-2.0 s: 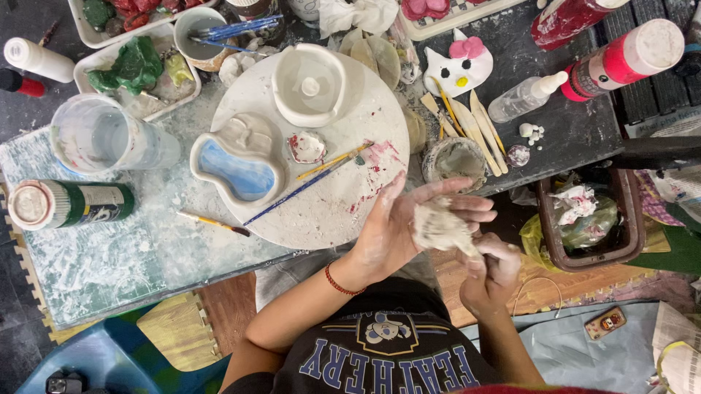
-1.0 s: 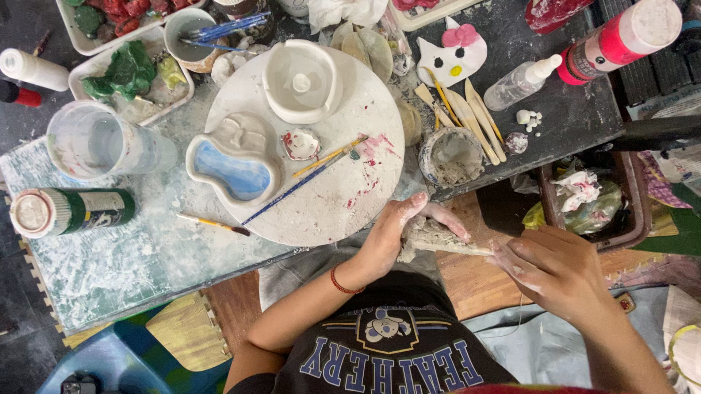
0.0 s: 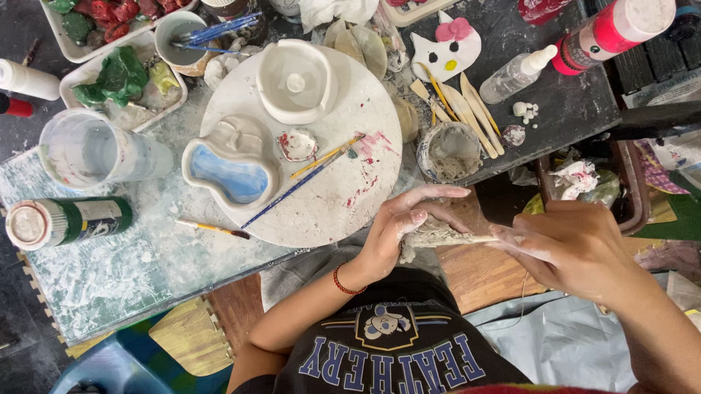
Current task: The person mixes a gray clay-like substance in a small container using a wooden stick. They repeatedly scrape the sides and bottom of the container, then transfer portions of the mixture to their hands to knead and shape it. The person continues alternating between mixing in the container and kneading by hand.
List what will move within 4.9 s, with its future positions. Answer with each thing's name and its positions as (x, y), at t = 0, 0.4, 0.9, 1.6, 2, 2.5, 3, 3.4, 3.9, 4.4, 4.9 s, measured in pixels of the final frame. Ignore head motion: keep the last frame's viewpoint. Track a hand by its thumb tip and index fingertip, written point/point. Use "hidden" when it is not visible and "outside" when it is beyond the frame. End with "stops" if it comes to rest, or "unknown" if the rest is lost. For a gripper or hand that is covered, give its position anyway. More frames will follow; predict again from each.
wooden mixing stick: (476, 240) (481, 231) (481, 232) (511, 216) (533, 202) (479, 167) (467, 164) stops
gray clay lump: (429, 233) (425, 225) (408, 221) (393, 220) (379, 225) (419, 183) (444, 207) (493, 165) (458, 213) (371, 220) (425, 196)
left hand: (426, 213)/(460, 195) (409, 196)/(416, 186) (388, 190)/(408, 181) (370, 186)/(399, 182) (351, 177)/(378, 232) (345, 174)/(418, 149) (357, 202)/(404, 161) (335, 189)/(389, 158) (351, 192)/(401, 158) (345, 156)/(355, 209) (336, 224)/(401, 151)
right hand: (503, 249)/(499, 231) (508, 233)/(502, 224) (510, 236)/(505, 217) (554, 236)/(545, 223) (550, 214)/(559, 203) (485, 189)/(493, 168) (406, 211)/(432, 164) (556, 144)/(504, 138) (528, 193)/(474, 219) (473, 317)/(454, 236) (411, 215)/(448, 148)

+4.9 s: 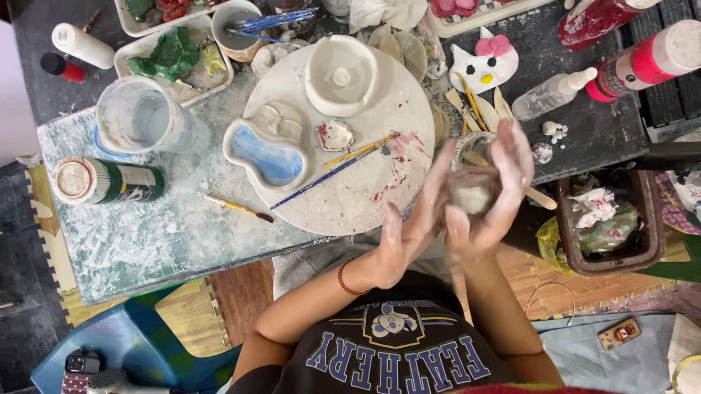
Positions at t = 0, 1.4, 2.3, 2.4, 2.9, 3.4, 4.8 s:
gray clay lump: (471, 197) (382, 211) (432, 219) (379, 201) (380, 215) (300, 250) (235, 239)
left hand: (385, 211)/(447, 154) (358, 163)/(372, 213) (336, 180)/(393, 159) (340, 180)/(381, 171) (345, 198)/(378, 200) (293, 274)/(264, 212) (245, 253)/(200, 219)
right hand: (455, 213)/(501, 154) (500, 288)/(475, 213) (408, 218)/(420, 195) (388, 256)/(377, 206) (365, 260)/(378, 195) (290, 274)/(273, 240) (238, 263)/(210, 233)

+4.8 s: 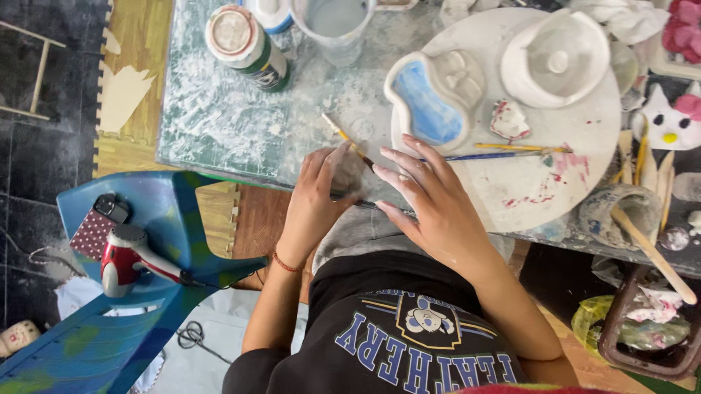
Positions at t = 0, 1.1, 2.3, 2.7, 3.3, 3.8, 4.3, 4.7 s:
wooden mixing stick: (653, 254) (684, 277) outside outside outside (677, 330) (670, 313) (642, 308)
small clay-smeared container: (619, 218) (639, 229) (640, 288) (647, 293) (679, 284) (673, 297) (675, 305) (696, 292)
gray clay lump: (346, 175) (361, 176) stops
left hand: (362, 196)/(348, 143) (622, 270)/(625, 185) (593, 281)/(655, 294) (597, 284)/(657, 299) (612, 308)/(681, 256) (594, 315)/(674, 269) (593, 330)/(675, 282) (607, 316)/(669, 262)
right hand: (379, 208)/(375, 167) outside/(694, 285) outside outside outside (667, 358)/(686, 341) (699, 352)/outside (672, 364)/(652, 322)

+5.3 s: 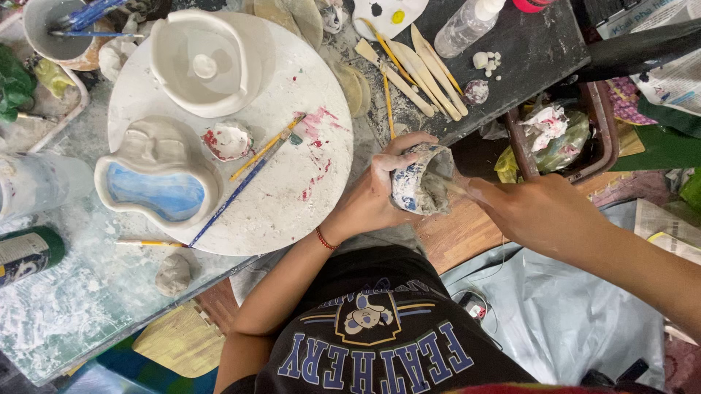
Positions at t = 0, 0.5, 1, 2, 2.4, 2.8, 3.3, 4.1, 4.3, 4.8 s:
wooden mixing stick: (460, 190) (460, 205) (465, 215) (483, 170) (466, 151) (460, 157) (417, 207) (417, 229) (414, 251) (424, 242)
small clay-smeared container: (423, 180) (422, 178) (421, 172) (415, 144) (408, 136) stops
gray clay lump: hidden (434, 201) (437, 198) (477, 125) (444, 124) (441, 127) (385, 205) (379, 194) (373, 214) (387, 194)
left hand: (438, 217)/(412, 159) (438, 216)/(416, 157) (439, 200)/(411, 167) (430, 177)/(388, 119) (417, 172)/(365, 105) (428, 200)/(375, 132) (315, 143)/(397, 100) (307, 164)/(366, 170) (320, 154)/(356, 193) (334, 144)/(373, 197)
right hand: (491, 206)/(465, 184) (475, 208)/(464, 208) (461, 201)/(457, 217) (494, 158)/(481, 174) (473, 157)/(465, 164) (475, 161)/(462, 171) (439, 216)/(444, 207) (417, 219)/(425, 219) (410, 234)/(420, 235) (435, 226)/(444, 239)

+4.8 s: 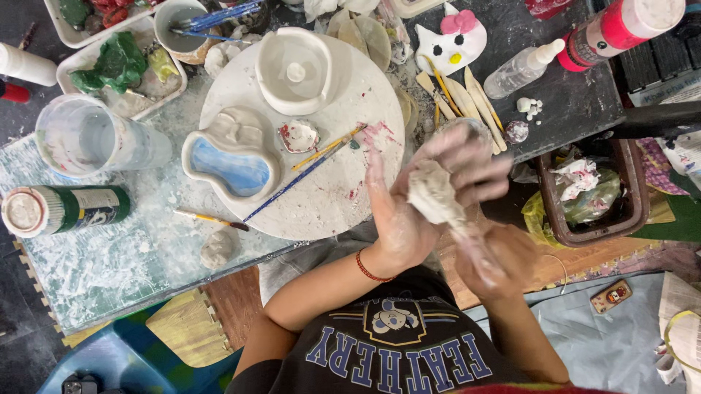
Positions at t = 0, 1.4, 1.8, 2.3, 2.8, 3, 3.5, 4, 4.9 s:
wooden mixing stick: (466, 235) (516, 148) (501, 141) stops
gray clay lump: (434, 193) (437, 162) (447, 175) (515, 167) (534, 194) (499, 201) (417, 186) (433, 191) (155, 253)
left hand: (398, 141)/(425, 190) (352, 156)/(432, 142) (396, 156)/(453, 139) (403, 174)/(449, 140) (391, 161)/(430, 128) (411, 158)/(462, 141) (406, 143)/(413, 184) (374, 268)/(398, 167) (203, 264)/(185, 246)
right hand: (471, 232)/(479, 242) (528, 124)/(532, 114) (487, 226)/(554, 173) (551, 169)/(532, 146) (606, 148)/(544, 203) (506, 183)/(489, 178) (484, 271)/(488, 228) (424, 204)/(455, 132) (134, 268)/(141, 229)

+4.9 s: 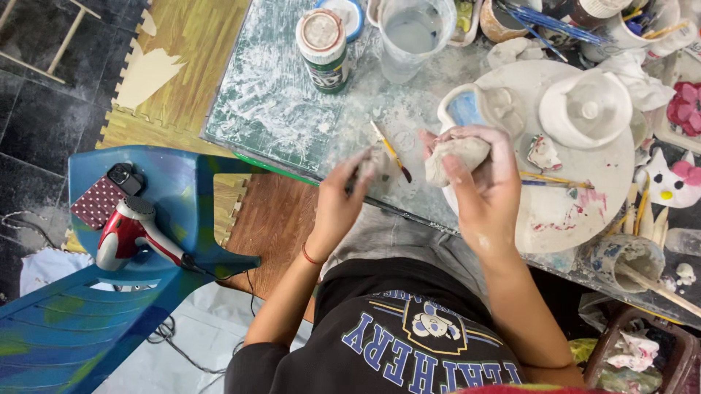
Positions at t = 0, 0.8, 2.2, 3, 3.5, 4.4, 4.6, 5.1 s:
wooden mixing stick: (660, 290) (660, 290) (660, 290) (660, 290) (660, 290) (694, 358) (689, 360) (654, 389)
small clay-smeared container: (628, 264) (628, 264) (628, 264) (628, 264) (628, 264) (635, 300) (627, 304) (636, 329)
gray clay lump: (372, 166) (406, 187) (346, 167) (351, 171) stops
gray clay lump: (457, 158) (409, 187) hidden hidden hidden hidden hidden hidden
left hand: (371, 176)/(371, 151) (392, 156)/(417, 163) (360, 134)/(358, 151) (398, 147)/(436, 110) (649, 345)/(694, 290) (617, 328)/(652, 255) (603, 332)/(660, 277) (605, 339)/(681, 326)
right hand: (445, 154)/(455, 131) (420, 232)/(421, 154) (479, 229)/(490, 125) (553, 168)/(456, 136) outside (672, 355)/(676, 360) (670, 362)/(665, 359) (644, 381)/outside

